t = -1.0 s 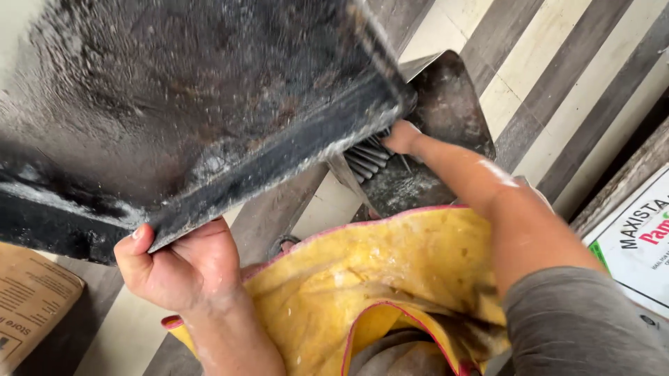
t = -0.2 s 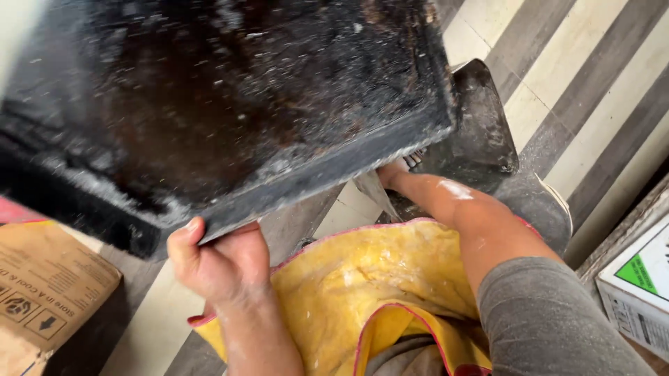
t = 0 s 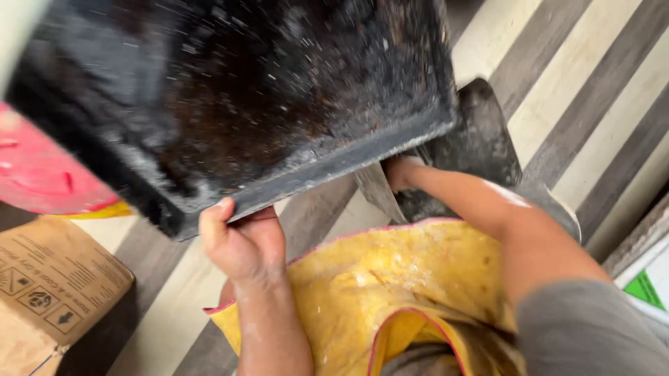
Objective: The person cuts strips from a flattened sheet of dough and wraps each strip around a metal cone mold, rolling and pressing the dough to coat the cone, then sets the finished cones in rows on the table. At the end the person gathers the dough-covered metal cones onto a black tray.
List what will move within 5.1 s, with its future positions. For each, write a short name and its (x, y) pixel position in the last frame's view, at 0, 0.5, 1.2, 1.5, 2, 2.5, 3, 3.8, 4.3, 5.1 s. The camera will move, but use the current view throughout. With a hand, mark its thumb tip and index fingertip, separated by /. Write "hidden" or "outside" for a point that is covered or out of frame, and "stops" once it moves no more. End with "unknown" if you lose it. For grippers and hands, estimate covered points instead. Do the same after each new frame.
black baking tray: (240, 94) (240, 91) (333, 74) (350, 87) (379, 91) (379, 63) (349, 54) (340, 65) (305, 53) (296, 102)
bunch of metal cone molds: hidden (457, 155) (342, 65) (343, 64) (361, 59) (371, 41) (341, 41) (338, 57) (308, 48) (299, 108)
bunch of metal cone molds: hidden hidden hidden hidden hidden hidden hidden hidden (566, 208) (513, 108)
left hand: (225, 201)/(217, 164) (223, 220)/(219, 202) (266, 187)/(267, 166) (287, 212)/(281, 162) (310, 218)/(296, 158) (317, 205)/(304, 154) (297, 212)/(291, 170) (300, 205)/(295, 168) (278, 193)/(280, 168) (277, 237)/(268, 218)
right hand: (384, 187)/(385, 167) (445, 186)/(440, 161) (549, 101)/(549, 109) (456, 215)/(457, 186) (456, 181)/(450, 153) (451, 174)/(449, 142) (436, 164)/(435, 140) (465, 199)/(461, 183) (546, 225)/(551, 193) (498, 140)/(492, 92)

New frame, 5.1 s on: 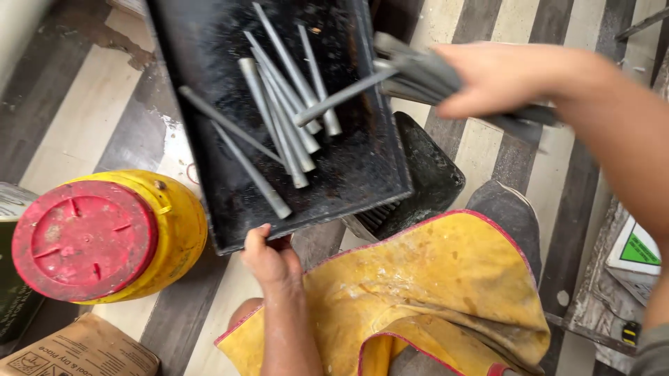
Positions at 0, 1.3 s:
black baking tray: (274, 104) (273, 156)
bunch of metal cone molds: (277, 110) (260, 206)
bunch of metal cone molds: (455, 89) (316, 153)
left hand: (263, 226)/(255, 210) (256, 299)/(251, 273)
right hand: (446, 117)/(437, 79) (449, 184)/(445, 171)

